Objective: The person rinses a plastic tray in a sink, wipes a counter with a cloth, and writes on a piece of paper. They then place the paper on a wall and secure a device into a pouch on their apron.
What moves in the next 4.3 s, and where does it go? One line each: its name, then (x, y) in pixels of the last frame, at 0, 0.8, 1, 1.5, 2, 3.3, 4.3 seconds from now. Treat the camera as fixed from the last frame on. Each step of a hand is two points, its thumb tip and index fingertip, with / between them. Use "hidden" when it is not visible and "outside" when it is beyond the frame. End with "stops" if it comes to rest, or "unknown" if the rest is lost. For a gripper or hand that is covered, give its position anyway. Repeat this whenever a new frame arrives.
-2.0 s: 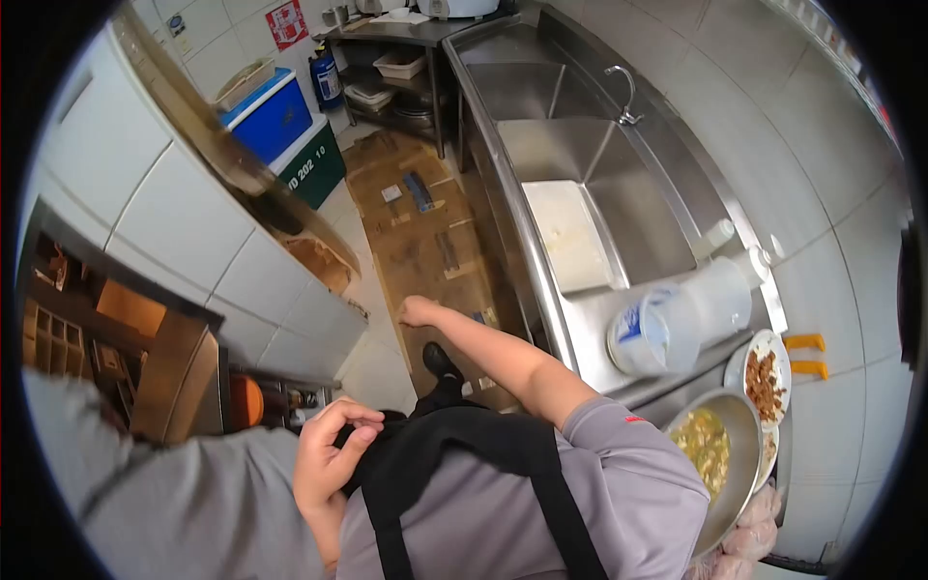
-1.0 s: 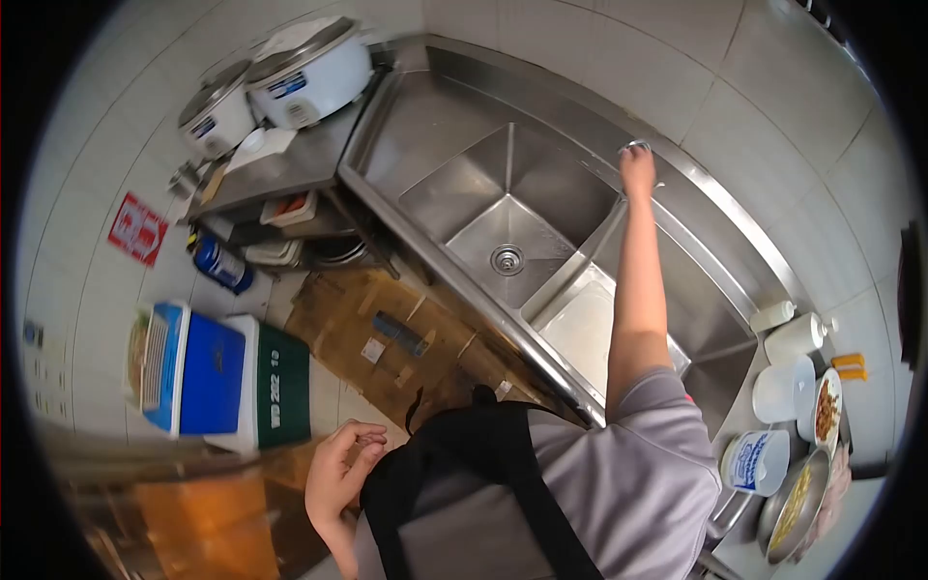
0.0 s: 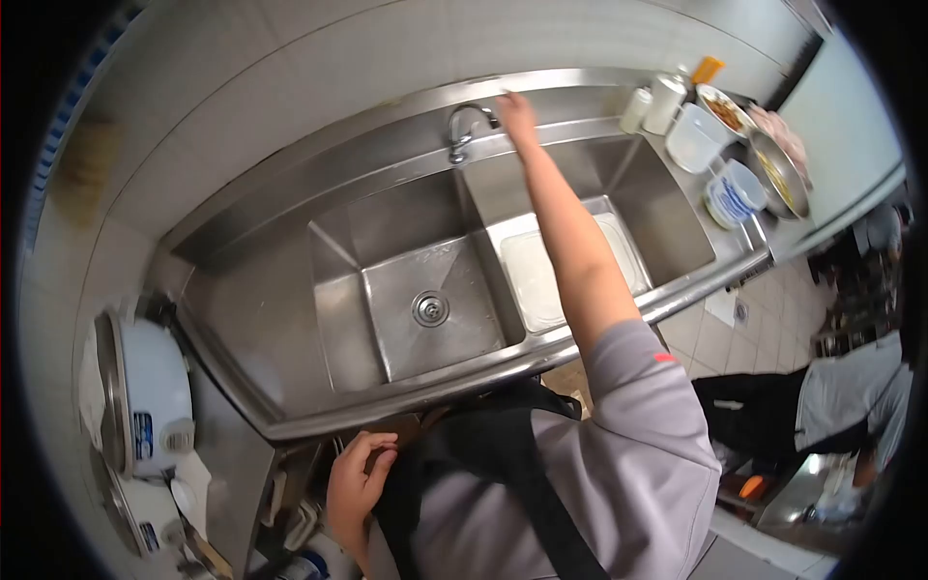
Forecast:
left hand: (393, 453)/(391, 439) (538, 424)/(527, 416) (576, 414)/(564, 410) (596, 356)/(585, 350) (609, 342)/(602, 337) (600, 328)/(593, 323) (592, 339)/(583, 333)
right hand: (497, 98)/(502, 92) (484, 123)/(476, 112) (488, 134)/(478, 131) (520, 204)/(516, 210) (522, 199)/(522, 202) (517, 233)/(515, 237) (496, 144)/(492, 148)

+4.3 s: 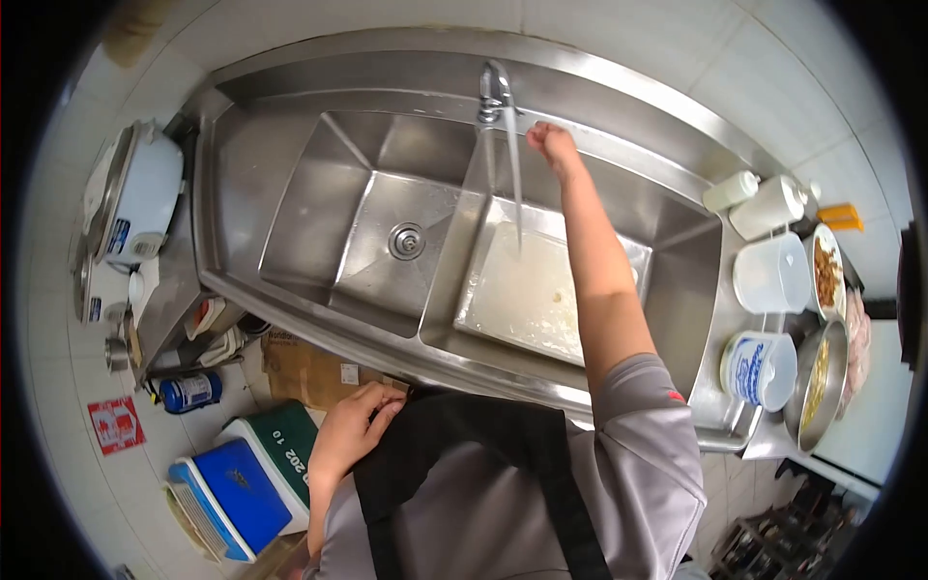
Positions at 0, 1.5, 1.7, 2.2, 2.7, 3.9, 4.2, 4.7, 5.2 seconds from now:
left hand: (396, 408)/(398, 394) (571, 573)/(576, 569) outside outside unknown
right hand: (537, 125)/(530, 127) (629, 485)/(639, 477) (624, 506)/(629, 503) (550, 518)/(544, 517) (621, 550)/(616, 546) (691, 520)/(694, 518) (701, 487)/(701, 483) (697, 472)/(696, 469) (681, 555)/(677, 554)

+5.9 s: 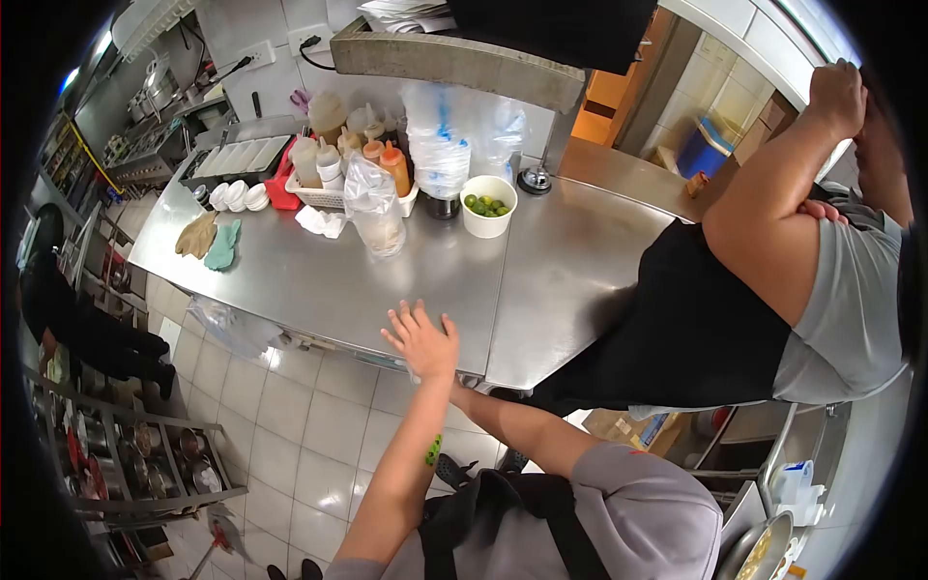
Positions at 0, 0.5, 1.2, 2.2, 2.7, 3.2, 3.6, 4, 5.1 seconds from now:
white cloth towel: (415, 376) (407, 372) (445, 391) (454, 401) (448, 399) (434, 399) (423, 399) (428, 393) (435, 384)
right hand: (413, 381)/(413, 367) (417, 384)/(419, 372) (456, 406)/(455, 397) (470, 438)/(472, 417) (462, 428)/(460, 422) (606, 376)/(605, 373) (592, 234)/(594, 228) (536, 184)/(540, 158) (520, 226)/(523, 202)

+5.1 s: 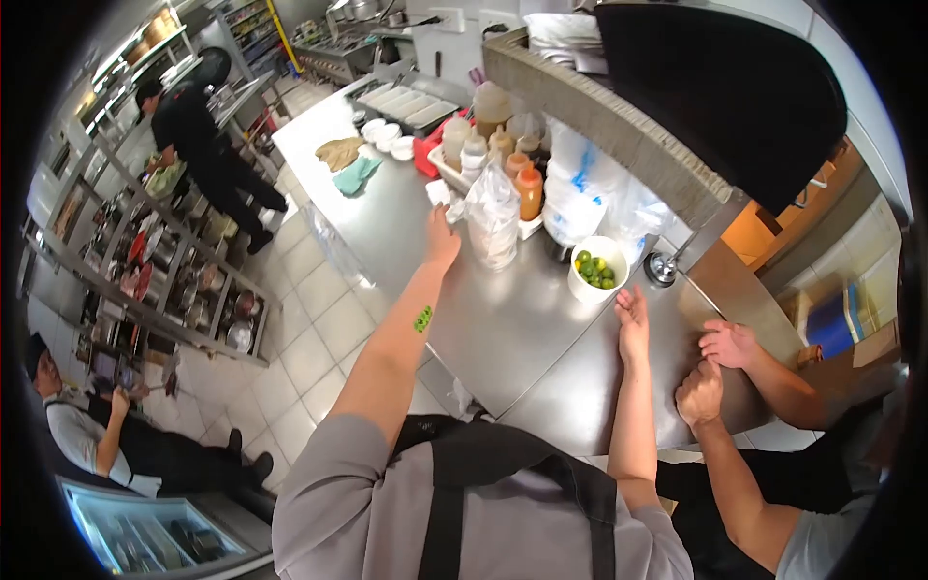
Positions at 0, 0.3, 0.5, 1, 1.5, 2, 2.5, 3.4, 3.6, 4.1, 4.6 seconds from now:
white paper napkin: (441, 196) (438, 207) (440, 255) (531, 331) (552, 343) (554, 331) (526, 322) (517, 309) (520, 309) (546, 366) (548, 348)
left hand: (453, 228)/(441, 202) (460, 234)/(458, 232) (451, 283)/(451, 278) (508, 306)/(515, 310) (533, 331)/(538, 317) (552, 373)/(565, 358) (572, 415)/(578, 395) (576, 478)/(593, 457) (587, 512)/(606, 502) (533, 393)/(538, 381) (529, 415)/(541, 391)
right hand: (619, 308)/(636, 286) (622, 307)/(629, 290) (624, 310)/(621, 299) (551, 357)/(546, 338) (566, 348)/(576, 347) (514, 352)/(518, 342) (503, 354)/(514, 337) (494, 345)/(505, 326) (494, 338)/(503, 326) (555, 351)/(549, 345) (557, 324)/(542, 352)

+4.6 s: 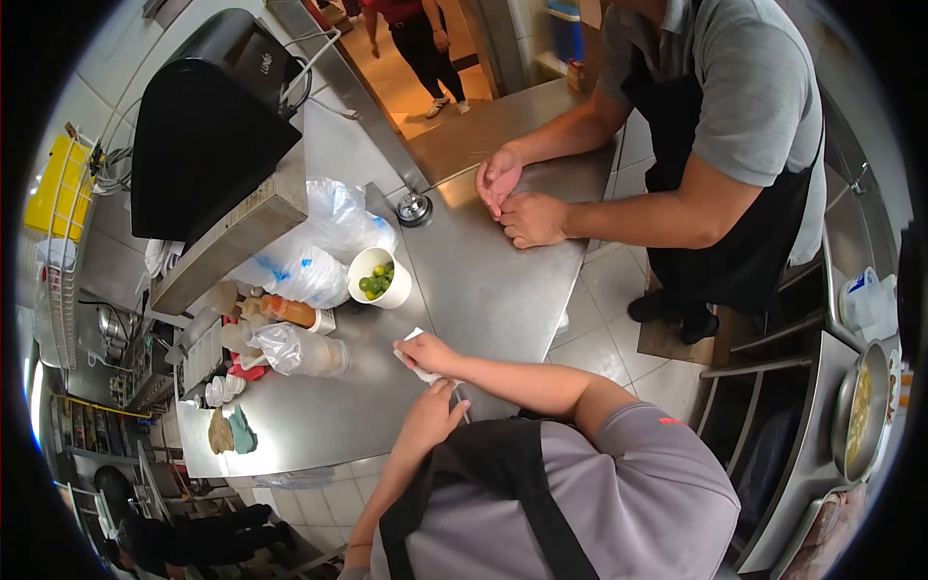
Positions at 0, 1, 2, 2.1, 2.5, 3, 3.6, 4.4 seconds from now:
white paper napkin: (420, 357) (437, 377) (411, 375) (419, 374) (420, 375) (429, 381) (438, 387) (439, 373)
left hand: (465, 402)/(452, 381) (472, 419)/(457, 404) (462, 397)/(447, 372) (456, 400)/(444, 380) (455, 368)/(443, 374) (441, 384)/(439, 375) (444, 397)/(445, 393) (457, 381)/(456, 381)
right hand: (394, 343)/(416, 366) (396, 374)/(412, 386) (435, 367)/(440, 373) (476, 375)/(479, 375) (590, 433)/(594, 433) (613, 471)/(613, 470) (508, 554)/(506, 556) unknown

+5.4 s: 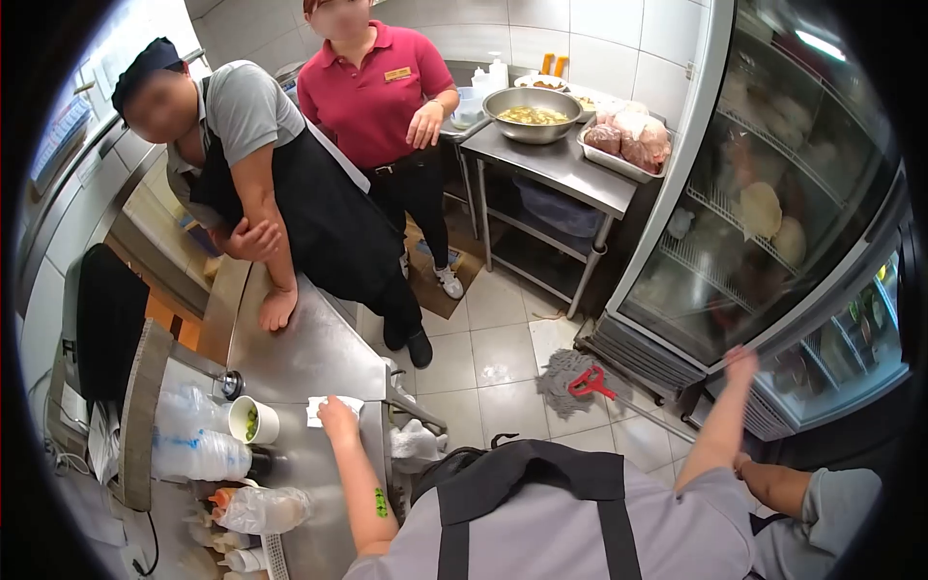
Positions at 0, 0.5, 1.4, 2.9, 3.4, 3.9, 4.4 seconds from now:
white paper napkin: (334, 412) (318, 409) (312, 425) (309, 418) (311, 429) (296, 472) (268, 489)
left hand: (344, 407)/(335, 403) (332, 405)/(318, 408) (322, 424)/(310, 425) (323, 402)/(291, 403) (349, 456)/(317, 458) (375, 492)/(357, 497) (330, 540)/(320, 545)
right hand: (751, 346)/(745, 349) (598, 408)/(597, 412) (573, 421)/(578, 427) (468, 400)/(470, 398) (347, 420)/(337, 417) (324, 467)/(316, 470) (222, 430)/(215, 432)

